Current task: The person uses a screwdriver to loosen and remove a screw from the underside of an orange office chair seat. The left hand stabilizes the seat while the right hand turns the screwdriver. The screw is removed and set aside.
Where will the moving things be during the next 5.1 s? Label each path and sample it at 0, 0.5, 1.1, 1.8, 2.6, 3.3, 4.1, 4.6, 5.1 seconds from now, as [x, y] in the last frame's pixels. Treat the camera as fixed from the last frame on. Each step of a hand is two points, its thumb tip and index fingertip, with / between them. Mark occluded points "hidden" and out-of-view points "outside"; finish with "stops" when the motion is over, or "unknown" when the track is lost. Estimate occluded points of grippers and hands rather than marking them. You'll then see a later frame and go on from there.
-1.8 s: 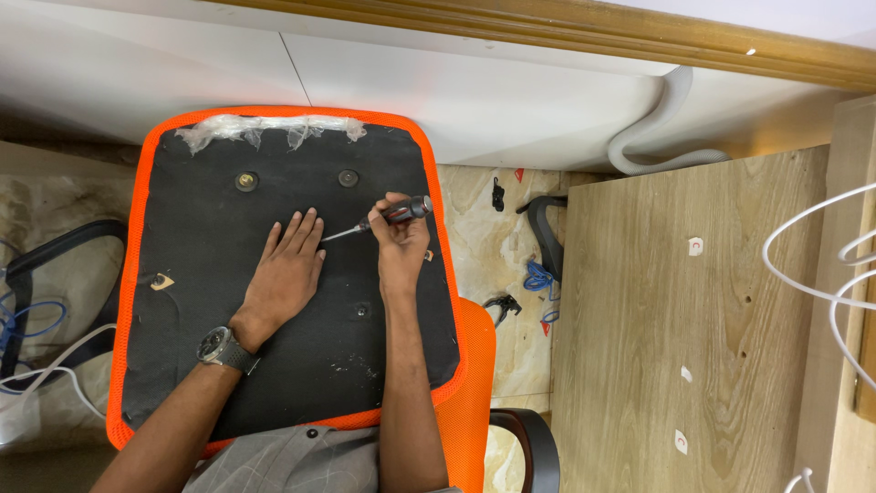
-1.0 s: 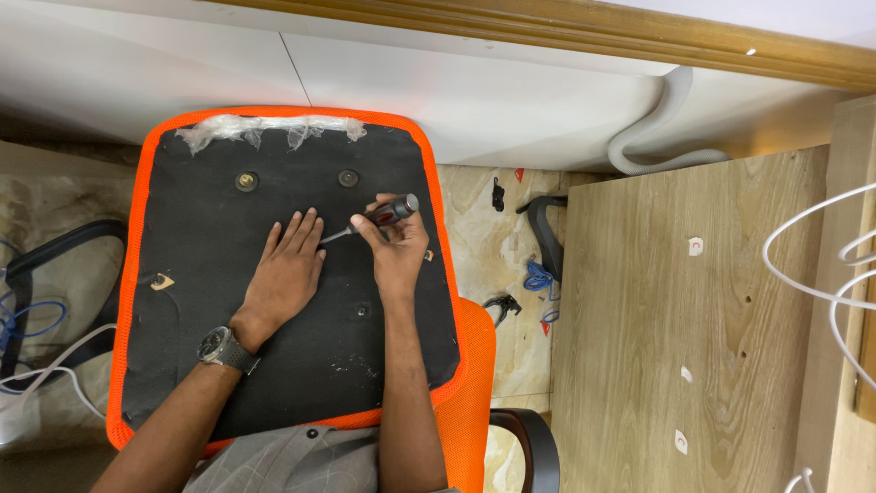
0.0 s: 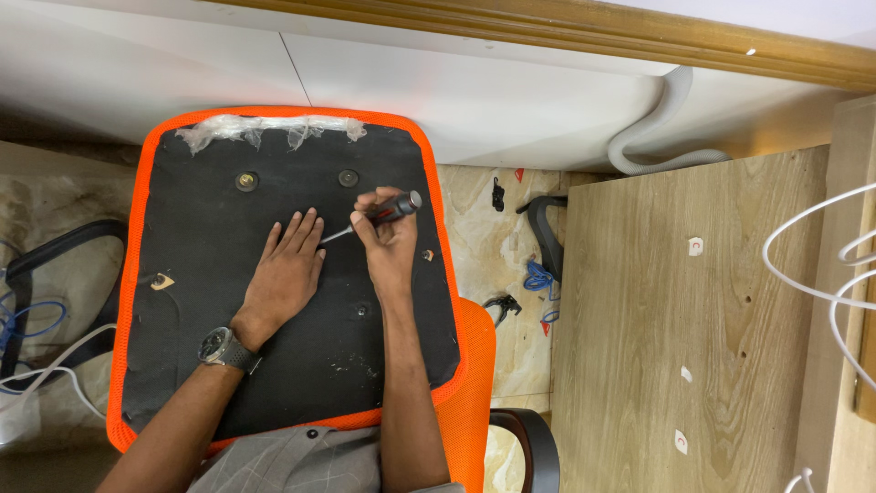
right hand: [354, 215]/[375, 189] [347, 216]/[363, 184] [359, 219]/[368, 185] [353, 213]/[368, 189] [349, 215]/[363, 193] stops

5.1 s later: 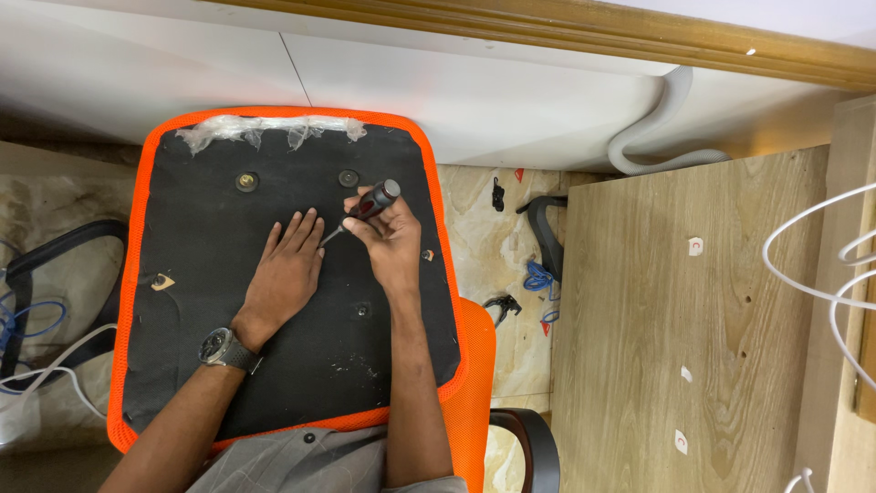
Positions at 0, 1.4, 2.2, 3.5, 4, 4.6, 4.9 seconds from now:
black and red handled screwdriver: [363, 211] [364, 207] [363, 214] [363, 209] [350, 202] [343, 209] [348, 210]
right hand: [346, 221]/[359, 192] [340, 211]/[354, 189] [338, 216]/[357, 195] [335, 211]/[355, 188] [328, 208]/[344, 181] [326, 218]/[344, 188] [327, 222]/[340, 192]

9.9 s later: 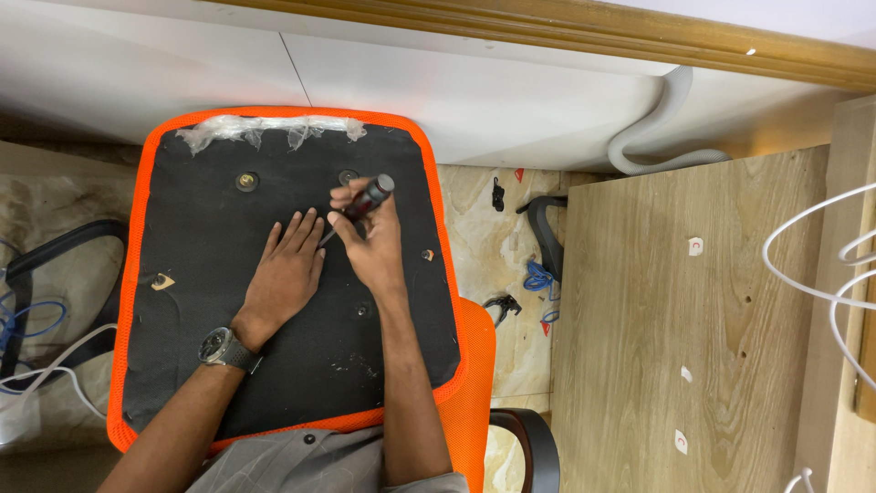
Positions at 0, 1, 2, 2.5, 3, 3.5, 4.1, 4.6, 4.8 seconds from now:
right hand: [332, 216]/[350, 187] [327, 220]/[345, 197] [318, 228]/[330, 193] [326, 227]/[338, 196] [332, 212]/[351, 190] [341, 212]/[364, 191] [335, 219]/[345, 187] stops

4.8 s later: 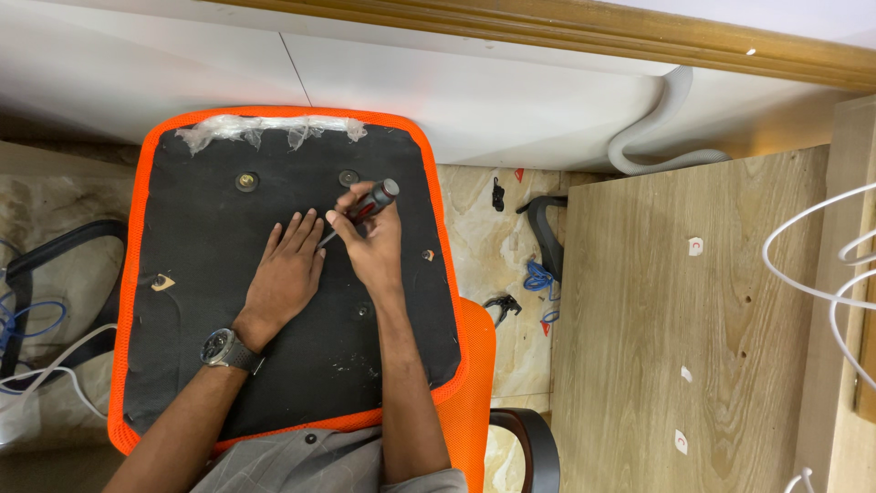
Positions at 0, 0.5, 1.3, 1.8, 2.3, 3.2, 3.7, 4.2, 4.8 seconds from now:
black and red handled screwdriver: [361, 212] [347, 203] [351, 203] [350, 205] [356, 208] [363, 228] [341, 218] stops
right hand: [330, 216]/[351, 190] [324, 222]/[337, 186] [325, 218]/[341, 187] [327, 223]/[342, 187] [332, 222]/[349, 197] [327, 226]/[357, 202] [313, 234]/[330, 202] [311, 233]/[334, 212] [310, 236]/[323, 202]

